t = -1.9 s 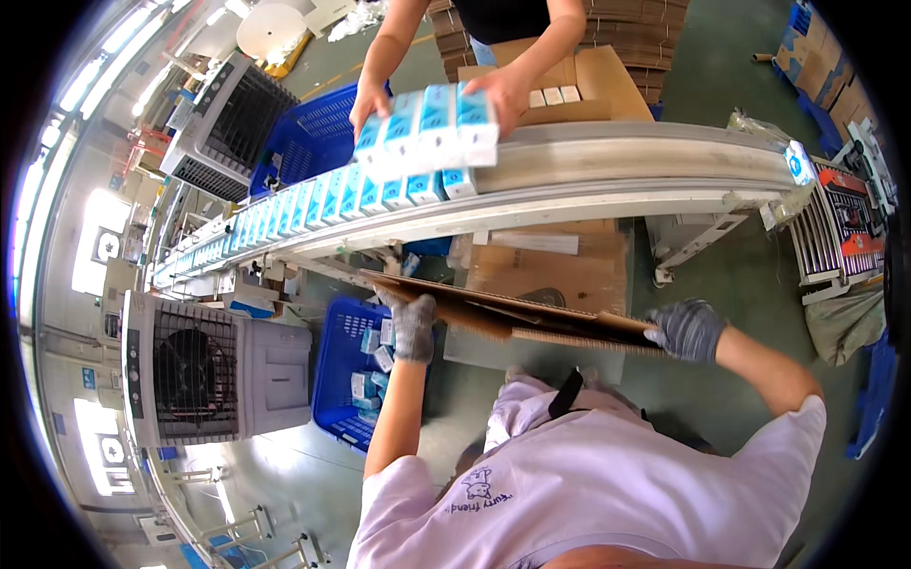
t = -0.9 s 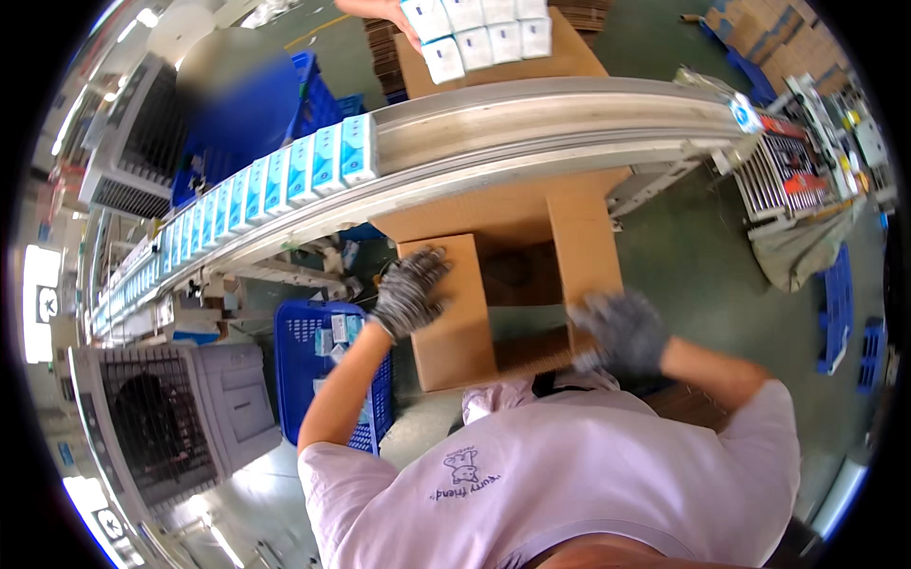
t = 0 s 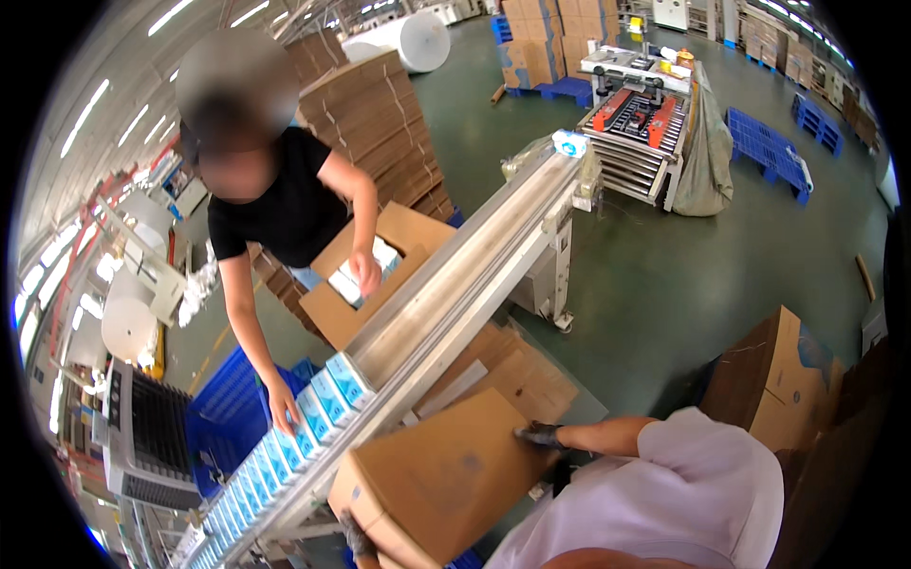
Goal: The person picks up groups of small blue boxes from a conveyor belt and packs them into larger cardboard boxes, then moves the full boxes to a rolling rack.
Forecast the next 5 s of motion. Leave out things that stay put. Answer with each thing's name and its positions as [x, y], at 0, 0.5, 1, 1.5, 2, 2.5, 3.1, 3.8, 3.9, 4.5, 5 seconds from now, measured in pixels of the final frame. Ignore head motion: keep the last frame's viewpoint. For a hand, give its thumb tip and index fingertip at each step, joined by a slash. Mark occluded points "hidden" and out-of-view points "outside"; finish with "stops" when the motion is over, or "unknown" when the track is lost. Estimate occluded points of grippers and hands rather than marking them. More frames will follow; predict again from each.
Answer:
brown cardboard box: [441, 477] [528, 397] [497, 410] [491, 425] [506, 423] [498, 439] [491, 433] [502, 440] [501, 438] [494, 447] [494, 447]
bunch of blue tissue packs: hidden hidden hidden hidden hidden hidden hidden hidden [341, 401] [358, 389] [393, 353]
left hand: [368, 505]/[352, 504] [484, 511]/[499, 501] [458, 448]/[438, 449] [451, 477]/[426, 489] [488, 478]/[471, 477] [483, 484]/[460, 481] [488, 480]/[458, 479] [495, 490]/[460, 486] [493, 489]/[458, 486] [357, 444]/[343, 430] [374, 370]/[373, 373]
right hand: [511, 429]/[502, 430] [549, 498]/[533, 488] [553, 444]/[540, 438] [553, 382]/[532, 369] [556, 389]/[533, 372] [528, 392]/[536, 399] [546, 414]/[540, 391] [570, 426]/[583, 420] [571, 427]/[585, 421] [502, 358]/[497, 349] [395, 333]/[404, 316]

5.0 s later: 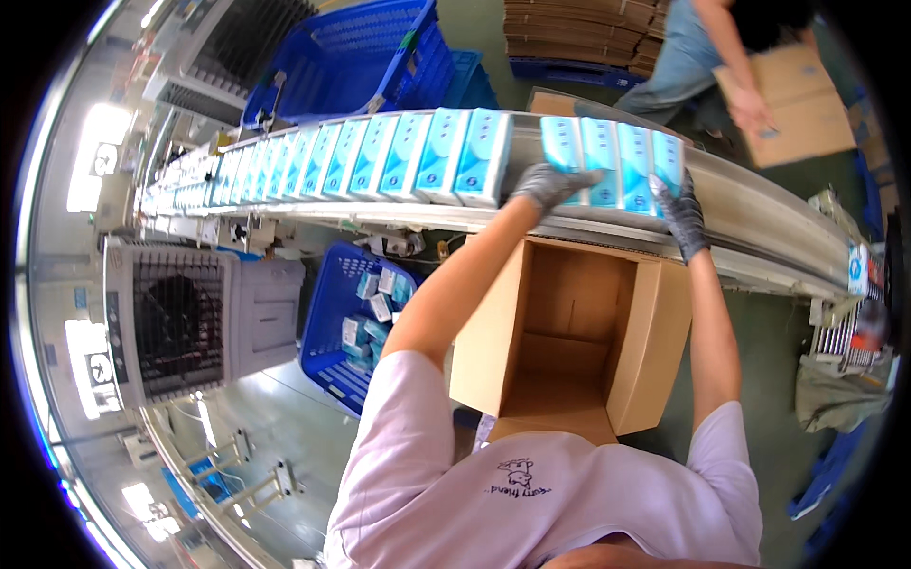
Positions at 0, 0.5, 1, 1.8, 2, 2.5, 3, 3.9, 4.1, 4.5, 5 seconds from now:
bunch of blue tissue packs: [612, 166] [472, 142] [516, 144] [604, 355] [573, 378] [556, 364] stops
bunch of blue tissue packs: hidden hidden hidden [448, 157] [448, 157] [486, 161] [576, 158] [512, 138] [559, 141] [620, 259] [585, 309]
left hand: [600, 180]/[586, 171] [405, 153]/[386, 160] [443, 148]/[444, 149] [510, 313]/[546, 305] [539, 344]/[559, 352] [437, 216]/[428, 178] [541, 166]/[527, 167] [424, 117]/[451, 127] [469, 111]/[506, 116] [536, 252]/[541, 221] [555, 321]/[550, 300]
right hand: [659, 178]/[673, 167] [541, 150]/[564, 131] [621, 150]/[587, 149] [697, 348]/[664, 339] [618, 350]/[596, 359] [630, 249]/[623, 229] [619, 168]/[635, 153] [608, 132]/[572, 134] [652, 150]/[627, 142] [740, 270]/[703, 243] [632, 312]/[636, 306]

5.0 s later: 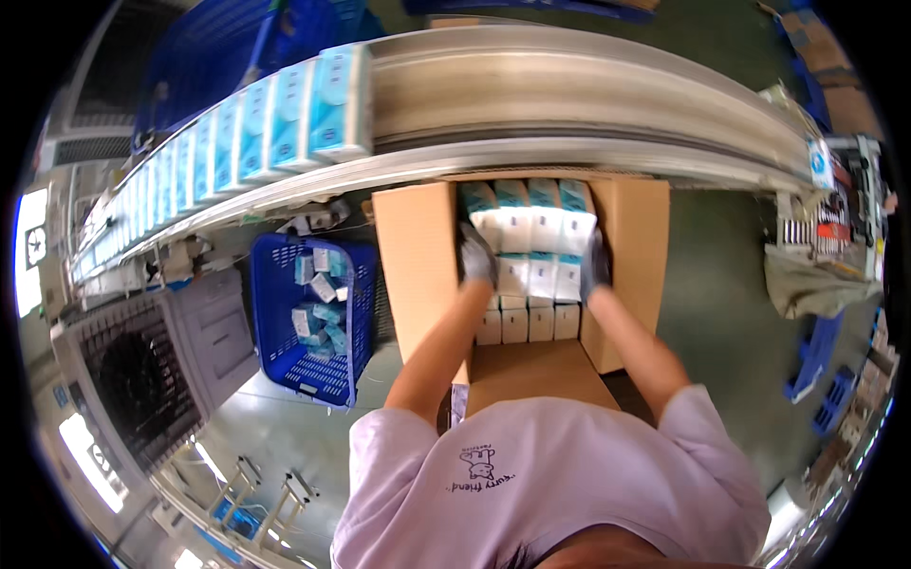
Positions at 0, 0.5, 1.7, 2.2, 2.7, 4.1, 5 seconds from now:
bunch of blue tissue packs: [530, 239] [523, 222] [442, 247] stops
single torn blue tissue pack: [342, 102] [342, 102] [343, 111] [329, 302] [212, 361] hidden hidden
bunch of blue tissue packs: hidden hidden [267, 135] [267, 135] [267, 135] [174, 157] [335, 356]
left hand: [500, 259]/[488, 238] [522, 266]/[505, 241] [295, 229]/[253, 148] [273, 355]/[279, 244] [222, 365]/[193, 355] [139, 198]/[155, 177] [195, 342]/[247, 278]
right hand: [584, 232]/[586, 223] [533, 259]/[533, 230] [352, 140]/[394, 130] [285, 363]/[306, 339] [398, 131]/[434, 86] [233, 122]/[324, 36] [585, 314]/[525, 259]

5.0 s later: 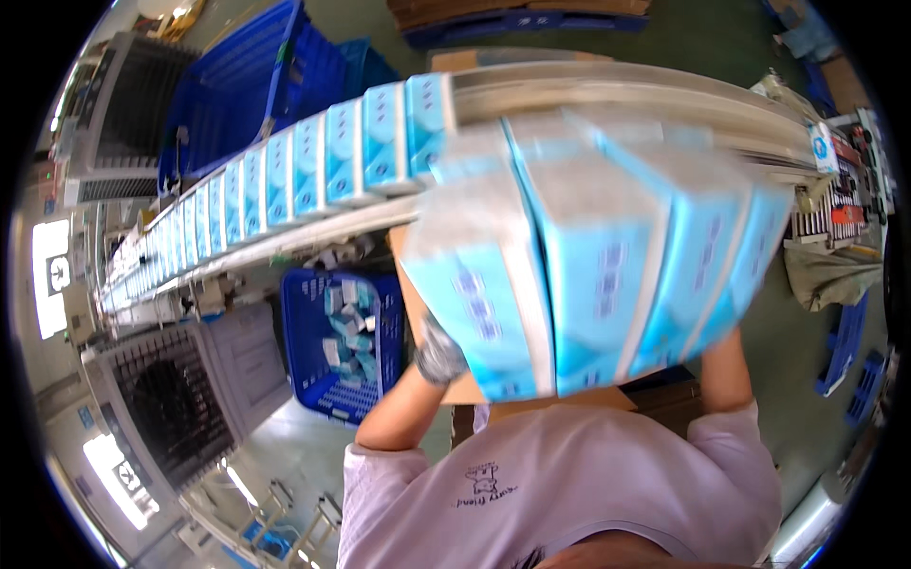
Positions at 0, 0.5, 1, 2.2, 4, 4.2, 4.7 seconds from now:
brown cardboard box: [548, 395] [548, 395] [548, 395] [548, 395] [544, 325] [551, 331] [527, 339]
bunch of blue tissue packs: [591, 256] [533, 356] [533, 356] [533, 356] [533, 356] [533, 356] hidden
bunch of blue tissue packs: [373, 139] [373, 139] [474, 115] [470, 98] [562, 305] [562, 305] hidden
left hand: [420, 275]/[465, 228] [478, 336]/[482, 319] [453, 139]/[437, 127] [347, 103]/[408, 86] [516, 294]/[505, 264] [512, 294]/[499, 264] [567, 327]/[550, 254]
right hand: [699, 228]/[659, 212] [616, 310]/[613, 294] [543, 101]/[561, 77] [584, 66]/[559, 63] [648, 304]/[663, 285] [668, 318]/[658, 315] [531, 383]/[538, 364]

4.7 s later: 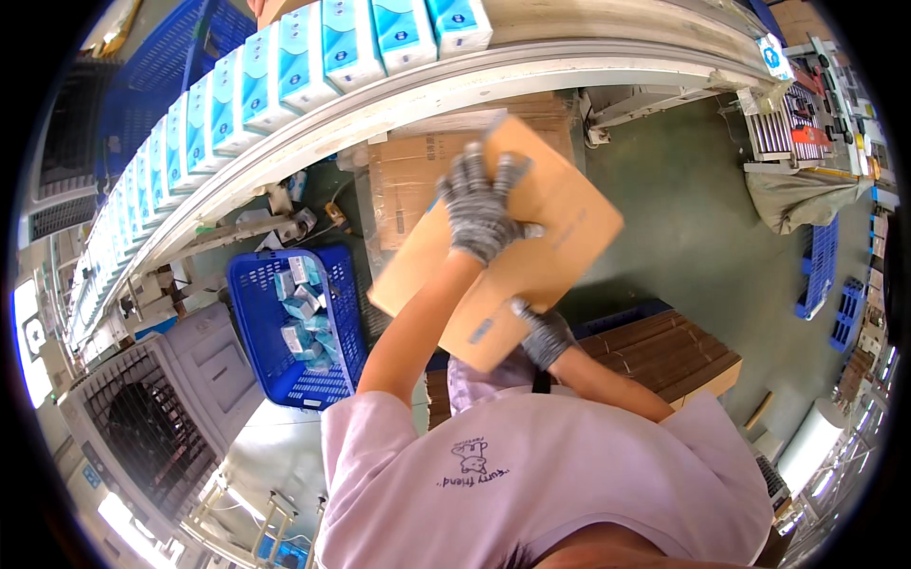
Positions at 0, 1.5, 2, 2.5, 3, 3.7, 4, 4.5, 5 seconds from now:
brown cardboard box: [498, 242] [668, 238] [758, 243] [770, 163] [774, 104] [784, 96] [787, 100] hidden hidden
left hand: [539, 231]/[507, 154] [644, 152]/[631, 158] [780, 191]/[771, 198] [759, 104]/[750, 113] [760, 90]/[751, 96] [778, 92]/[766, 79] [761, 126]/[754, 124] [781, 210]/[777, 209] [789, 224]/[786, 224]
right hand: [511, 306]/[513, 288] [698, 256]/[682, 253] [766, 293]/[754, 290] [792, 213]/[781, 219] [784, 90]/[781, 99] [782, 95]/[784, 94] [780, 130]/[784, 121] [785, 237]/[781, 240] [772, 249]/[768, 252]

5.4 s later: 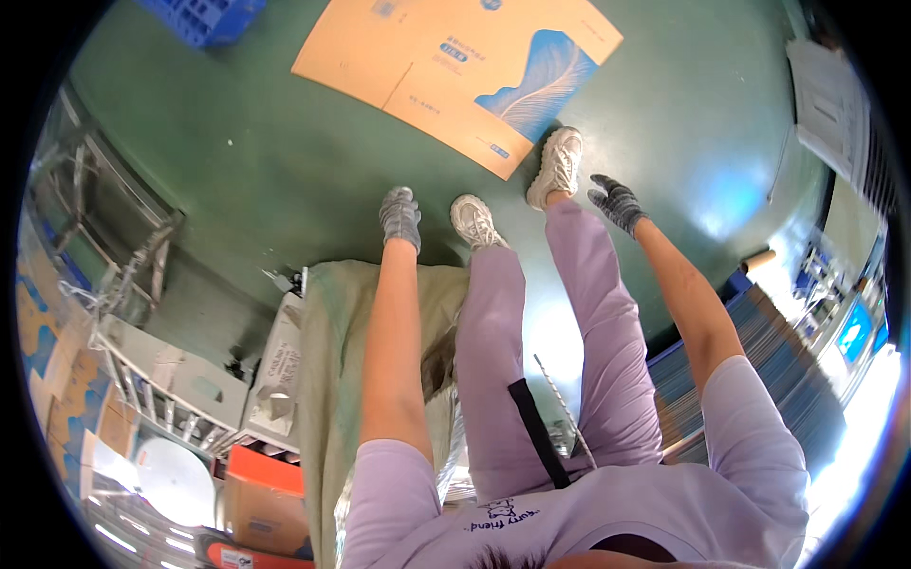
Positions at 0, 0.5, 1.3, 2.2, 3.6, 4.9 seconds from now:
cardboard carton with blue feather print: [458, 68] [485, 81] [687, 264] [611, 484] [608, 531] [594, 513]
left hand: [411, 187]/[416, 189] [447, 142]/[439, 144] [663, 342]/[650, 324] [628, 456]/[634, 453] [613, 523]/[611, 525] [593, 513]/[589, 518]
right hand: [590, 194]/[593, 176] [539, 122]/[549, 90] [657, 363]/[655, 345] [574, 517]/[583, 506] [586, 530]/[583, 532] [599, 509]/[594, 509]

